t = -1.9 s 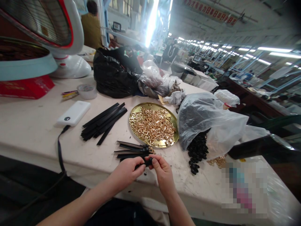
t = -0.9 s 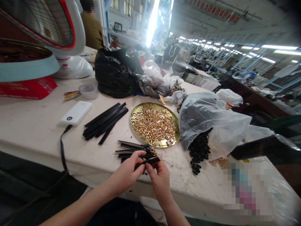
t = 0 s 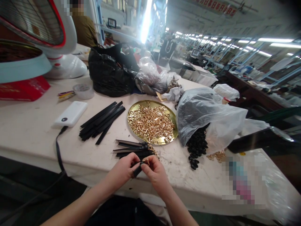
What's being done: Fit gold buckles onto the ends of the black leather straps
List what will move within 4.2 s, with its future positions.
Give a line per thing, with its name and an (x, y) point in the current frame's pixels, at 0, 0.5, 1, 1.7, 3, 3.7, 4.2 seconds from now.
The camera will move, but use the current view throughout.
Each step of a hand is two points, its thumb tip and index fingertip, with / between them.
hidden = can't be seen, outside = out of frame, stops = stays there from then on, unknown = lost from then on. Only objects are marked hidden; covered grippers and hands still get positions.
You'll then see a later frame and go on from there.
left hand: (141, 163)/(139, 165) (141, 173)/(140, 169) (136, 173)/(137, 169) (142, 173)/(141, 171) (140, 176)/(139, 175) (138, 175)/(140, 171) (135, 176)/(137, 170)
right hand: (143, 165)/(146, 164) (147, 163)/(150, 157) (144, 167)/(146, 165) (144, 167)/(147, 168) (144, 172)/(146, 173) (145, 169)/(148, 170) (145, 169)/(146, 169)

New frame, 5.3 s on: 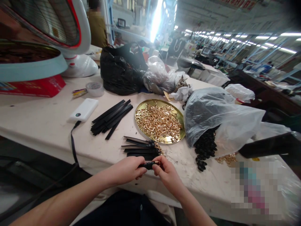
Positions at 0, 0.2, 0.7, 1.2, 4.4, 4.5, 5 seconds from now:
black leather strap with gold buckle: (148, 165) (149, 167) (150, 166) (150, 157) hidden hidden hidden
bunch of buckled black straps: (142, 148) (142, 148) (142, 148) (143, 147) (44, 112) (46, 108) (43, 111)
left hand: (145, 170)/(144, 172) (146, 170)/(144, 173) (147, 168)/(146, 173) (147, 161)/(146, 161) (52, 115)/(39, 110) (52, 114)/(36, 106) (116, 113)/(113, 111)
right hand: (153, 166)/(153, 166) (152, 167)/(154, 168) (156, 165)/(155, 159) (152, 164)/(152, 157) unknown

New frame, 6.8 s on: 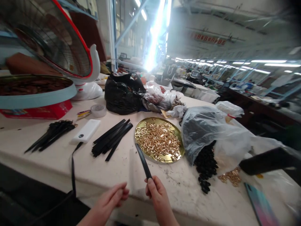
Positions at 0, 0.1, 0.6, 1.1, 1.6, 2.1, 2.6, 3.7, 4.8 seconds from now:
black leather strap: (145, 164) (140, 170) (156, 168) (144, 186) (142, 189) (142, 193) (140, 186) hidden (151, 176)
small black keeper loop: hidden hidden (203, 178) (162, 170) (158, 173) (161, 172) (160, 170) hidden hidden
left hand: (128, 183)/(131, 179) (140, 170)/(141, 167) (152, 170)/(154, 171) (154, 178)/(158, 174) (152, 179)/(158, 171) (148, 172)/(155, 172) (148, 170)/(151, 171) unknown
right hand: (148, 180)/(144, 186) (145, 189)/(143, 192) (203, 180)/(204, 180) (166, 172)/(165, 172) (159, 176)/(156, 169) (162, 174)/(159, 170) (163, 168)/(158, 170) unknown

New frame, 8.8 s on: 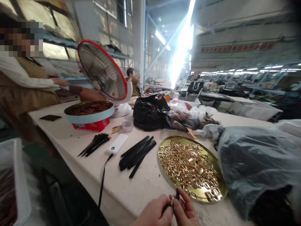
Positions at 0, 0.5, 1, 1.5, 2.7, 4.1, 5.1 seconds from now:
black leather strap: (169, 204) (172, 198) (171, 203) (174, 205) (182, 206) (172, 213) (168, 211)
gold buckle: (173, 200) (173, 203) hidden hidden hidden (176, 207) (178, 208)
left hand: (171, 205)/(173, 210) (174, 202)/(170, 208) (173, 206)/(169, 217) (179, 210)/(176, 206) (182, 209)/(181, 219) (173, 208)/(170, 208) (170, 219)/(172, 219)

